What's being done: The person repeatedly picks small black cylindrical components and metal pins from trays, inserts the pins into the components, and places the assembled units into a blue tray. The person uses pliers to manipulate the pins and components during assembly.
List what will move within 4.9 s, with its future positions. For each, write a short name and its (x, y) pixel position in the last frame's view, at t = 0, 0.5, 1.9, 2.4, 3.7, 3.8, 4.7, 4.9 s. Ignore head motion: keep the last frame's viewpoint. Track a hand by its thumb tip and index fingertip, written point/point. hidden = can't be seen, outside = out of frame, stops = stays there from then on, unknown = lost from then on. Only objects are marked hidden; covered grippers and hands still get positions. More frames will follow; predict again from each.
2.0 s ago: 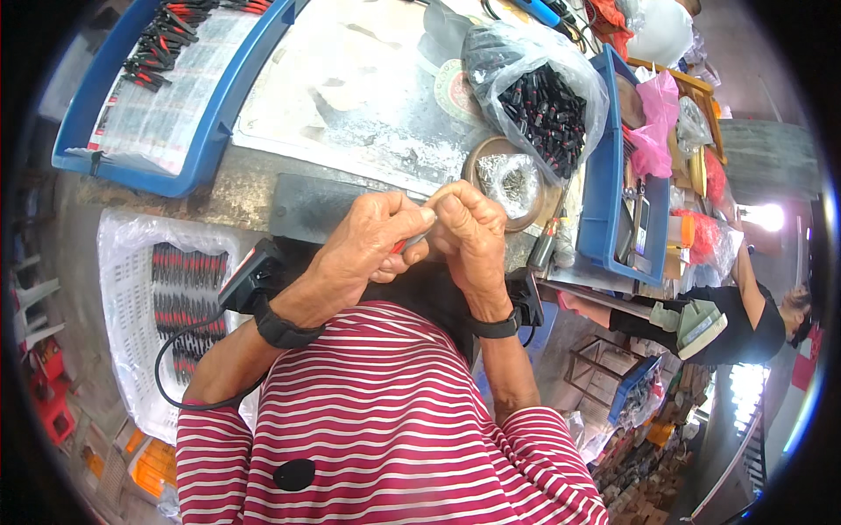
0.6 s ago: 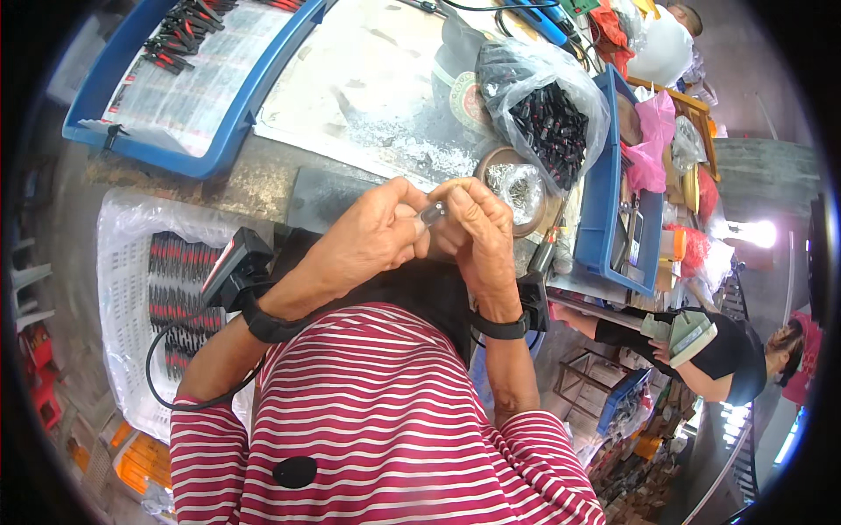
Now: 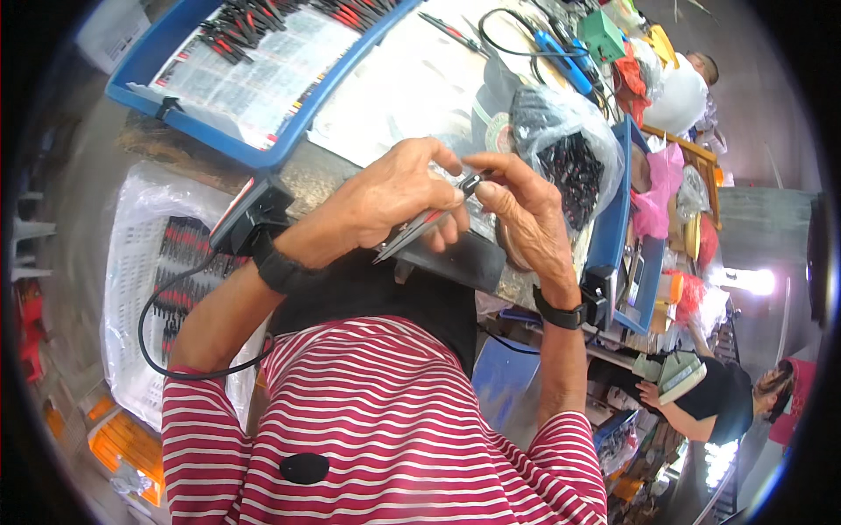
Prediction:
black and red drawing compass: (427, 219) (408, 148) (471, 48) (444, 50) (447, 38) stops
left hand: (462, 189)/(458, 174) (455, 116)/(447, 105) outside (328, 11)/(342, 5) (333, 36)/(345, 30) (333, 37)/(346, 29) (337, 29)/(348, 20) (354, 6)/outside
right hand: (476, 191)/(471, 167) (460, 138)/(452, 106) (497, 72)/(497, 67) (471, 67)/(475, 63) (472, 59)/(478, 57) (472, 58)/(477, 56) (544, 505)/(493, 523) (558, 496)/(518, 513)

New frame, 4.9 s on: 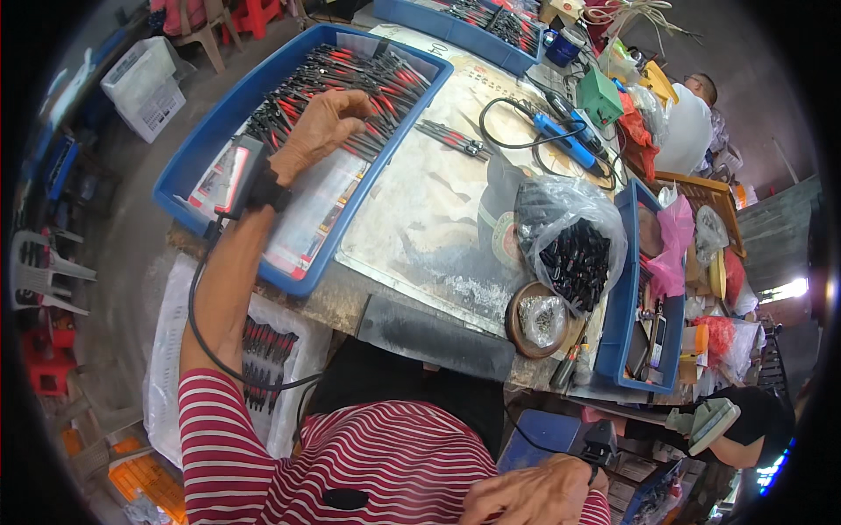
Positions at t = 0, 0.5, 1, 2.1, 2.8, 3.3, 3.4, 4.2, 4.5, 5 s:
grey and red compass leg: hidden (462, 162) (490, 303) (507, 369) (500, 376) (489, 369) (486, 368) (466, 335) (435, 348) (453, 341)
left hand: (362, 128)/(367, 117) (461, 188)/(459, 157) (513, 319)/(508, 283) (508, 381)/(505, 370) (502, 388)/(497, 378) (495, 382)/(489, 371) (491, 380)/(487, 369) (470, 346)/(466, 333) (456, 332)/(448, 325) (474, 322)/(458, 314)
right hand: outside outside outside outside outside outside outside outside (639, 335)/(640, 330) (631, 310)/(628, 302)

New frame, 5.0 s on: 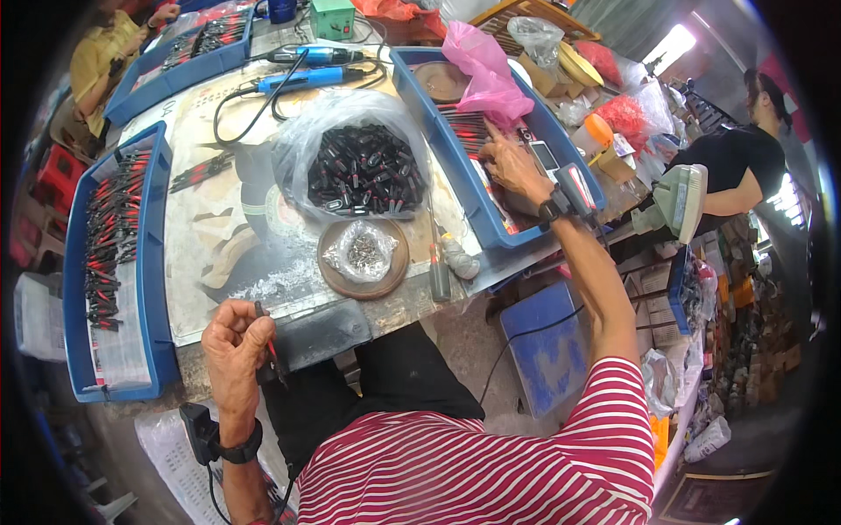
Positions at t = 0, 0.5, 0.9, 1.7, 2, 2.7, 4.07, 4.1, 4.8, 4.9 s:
grey and red compass leg: (271, 346) (281, 342) (289, 340) (284, 360) (300, 378) (307, 357) (323, 344) (324, 341) (326, 319) (322, 324)
grey and red compass leg: hidden hidden hidden (355, 363) (361, 407) (326, 372) (330, 342) (332, 339) (333, 319) (328, 325)
left hand: (271, 319)/(261, 320) (279, 314)/(267, 314) (284, 311)/(277, 312) (277, 333)/(278, 329) (291, 352)/(290, 345) (292, 331)/(295, 331) (312, 301)/(312, 311) (314, 299)/(313, 309) (321, 281)/(323, 294) (319, 288)/(324, 295)
right hand: (493, 161)/(485, 157) (480, 177)/(484, 165) (490, 177)/(496, 174) (381, 372)/(345, 371) (350, 414)/(339, 389) (307, 355)/(299, 310) (313, 287)/(301, 284) (314, 285)/(302, 283) (326, 263)/(316, 264) (324, 270)/(318, 265)

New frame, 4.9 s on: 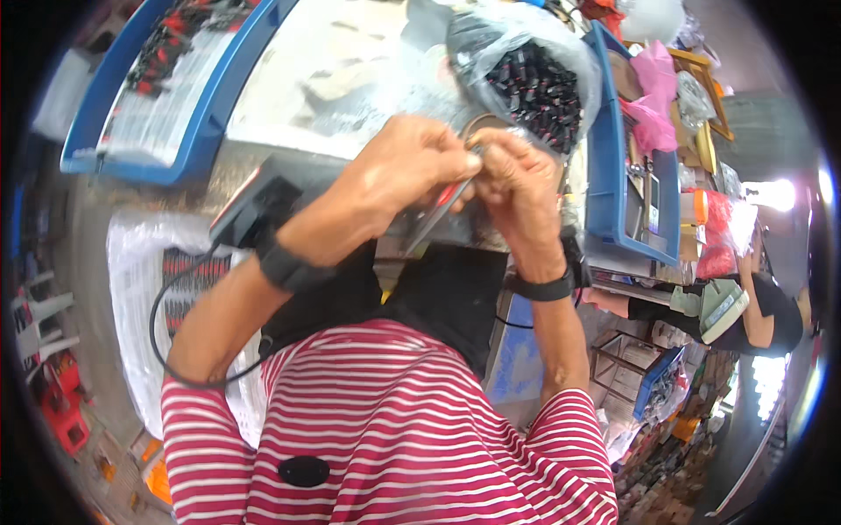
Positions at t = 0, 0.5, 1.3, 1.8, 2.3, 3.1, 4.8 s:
grey and red compass leg: (443, 199) (459, 167) (438, 165) (441, 172) (448, 175) (444, 186) (415, 299)
grey and red compass leg: (449, 205) (466, 166) (445, 168) (447, 175) (453, 178) (448, 190) (416, 301)
small black compass head cap: hidden hidden (511, 112) (494, 160) (478, 171) (467, 182) (426, 298)
left hand: (478, 162)/(467, 172) (468, 169)/(461, 170) (439, 175)/(433, 158) (439, 183)/(436, 165) (445, 187)/(443, 170) (439, 199)/(434, 184) (412, 311)/(407, 295)
right hand: (485, 148)/(473, 140) (478, 157)/(467, 157) (526, 120)/(523, 105) (515, 145)/(496, 144) (497, 160)/(487, 152) (490, 171)/(477, 163) (431, 309)/(436, 295)

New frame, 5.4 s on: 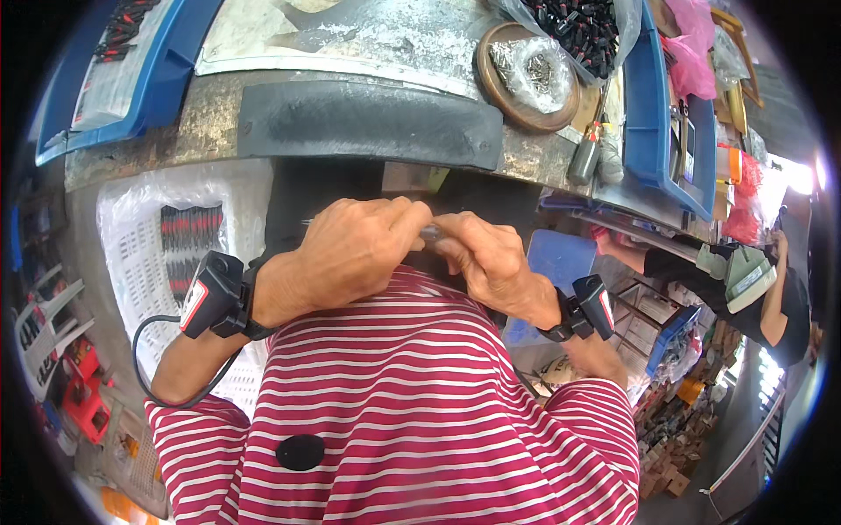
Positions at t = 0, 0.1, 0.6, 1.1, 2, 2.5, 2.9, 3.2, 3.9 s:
small black compass head cap: (432, 234) (430, 237) (415, 268) (417, 286) (416, 295) (418, 270) (426, 293) (442, 255) (470, 95)
left hand: (417, 244)/(410, 229) (419, 248)/(409, 232) (402, 278)/(395, 264) (408, 296)/(398, 287) (405, 302)/(399, 292) (408, 284)/(397, 267) (411, 297)/(404, 283) (428, 267)/(415, 256) (459, 113)/(455, 87)
right hand: (438, 250)/(438, 228) (438, 250)/(435, 230) (422, 278)/(424, 267) (425, 292)/(430, 288) (419, 300)/(428, 296) (422, 281)/(422, 261) (436, 296)/(434, 286) (444, 261)/(448, 248) (556, 99)/(559, 87)

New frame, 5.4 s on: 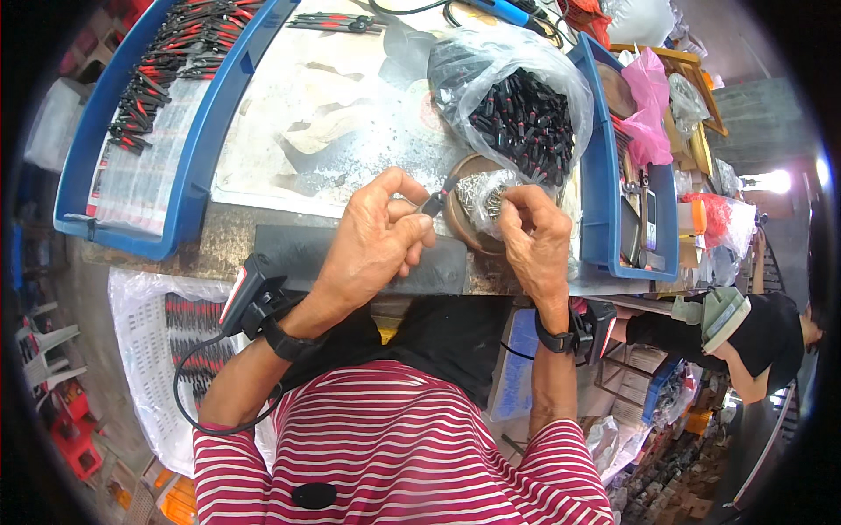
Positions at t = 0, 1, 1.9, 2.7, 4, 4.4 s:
right hand: (509, 203)/(506, 197) (455, 208)/(460, 201) (453, 201)/(449, 191) (498, 205)/(497, 195) stops

